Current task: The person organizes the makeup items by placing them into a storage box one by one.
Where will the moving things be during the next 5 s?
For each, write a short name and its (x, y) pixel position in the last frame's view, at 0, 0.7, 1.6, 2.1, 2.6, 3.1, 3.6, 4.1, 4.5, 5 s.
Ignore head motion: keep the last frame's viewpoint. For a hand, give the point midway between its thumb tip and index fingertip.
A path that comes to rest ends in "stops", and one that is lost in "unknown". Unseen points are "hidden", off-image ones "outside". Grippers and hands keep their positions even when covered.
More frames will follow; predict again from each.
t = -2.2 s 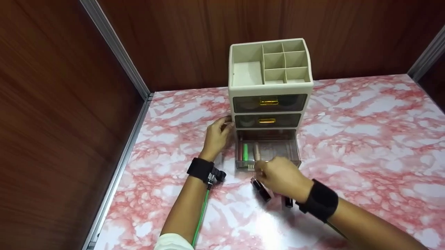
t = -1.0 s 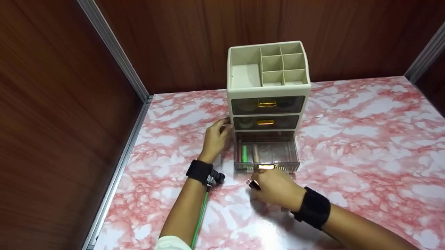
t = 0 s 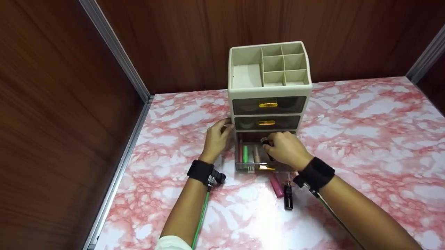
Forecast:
black lipstick tube: (268, 147) (262, 154) (257, 156) stops
pink lip balm tube: (276, 185) (276, 185) (276, 185) (276, 185) (276, 185) (276, 185) (276, 185) (271, 182) (268, 184) (270, 173)
right hand: (270, 144) (267, 149) (261, 149) (264, 149) (265, 148) (268, 138) (277, 165) (275, 183) (272, 183) (268, 166)

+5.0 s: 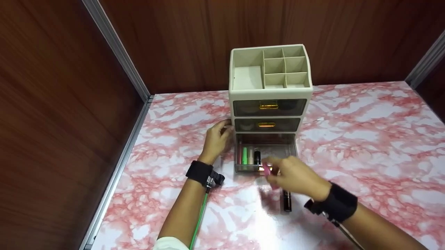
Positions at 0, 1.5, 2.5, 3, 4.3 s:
pink lip balm tube: (269, 175) (266, 153) (265, 154) stops
right hand: (267, 168) (267, 151) (266, 153) (265, 150) (286, 186)

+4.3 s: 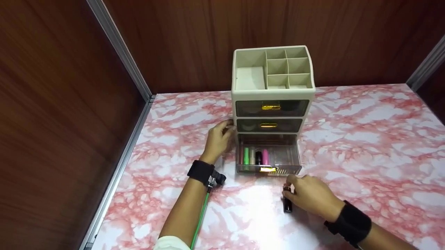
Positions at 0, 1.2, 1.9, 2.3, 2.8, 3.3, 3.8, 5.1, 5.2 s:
black lipstick tube: (287, 199) (290, 183) (284, 148) (276, 150) (275, 157) (272, 157) (270, 158) (274, 158) (274, 158)
right hand: (288, 187) (285, 168) (284, 136) (277, 138) (278, 149) (279, 151) (276, 151) (314, 119) (312, 120)

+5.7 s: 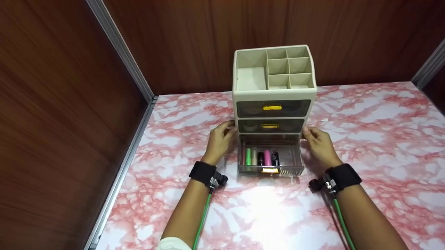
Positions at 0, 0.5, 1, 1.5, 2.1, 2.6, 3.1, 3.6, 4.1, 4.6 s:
slim black lipstick with silver band: hidden (213, 167) (213, 167) (217, 160) (232, 152) (257, 147) (274, 150) (291, 152) (285, 161) (283, 162)
left hand: (240, 122) (234, 125) (224, 149) (223, 156) (238, 142) (261, 146) (281, 144) (291, 150) (288, 160) (282, 160)

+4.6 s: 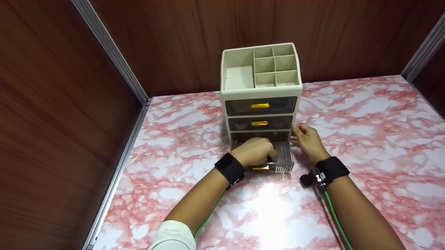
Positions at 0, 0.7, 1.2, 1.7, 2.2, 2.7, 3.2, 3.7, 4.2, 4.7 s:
clear plastic drawer with gold handle: (263, 163) (263, 163) (263, 163) (263, 163) (263, 163) (258, 155) (258, 146) (258, 141) (257, 138) (256, 136)
left hand: (273, 157) (274, 156) (272, 151) (251, 152) (235, 163) (234, 165) (236, 155) (235, 146) (233, 140) (233, 138)
right hand: (294, 124) (294, 124) (295, 125) (297, 139) (299, 162) (296, 163) (295, 149) (293, 140) (292, 134) (292, 133)

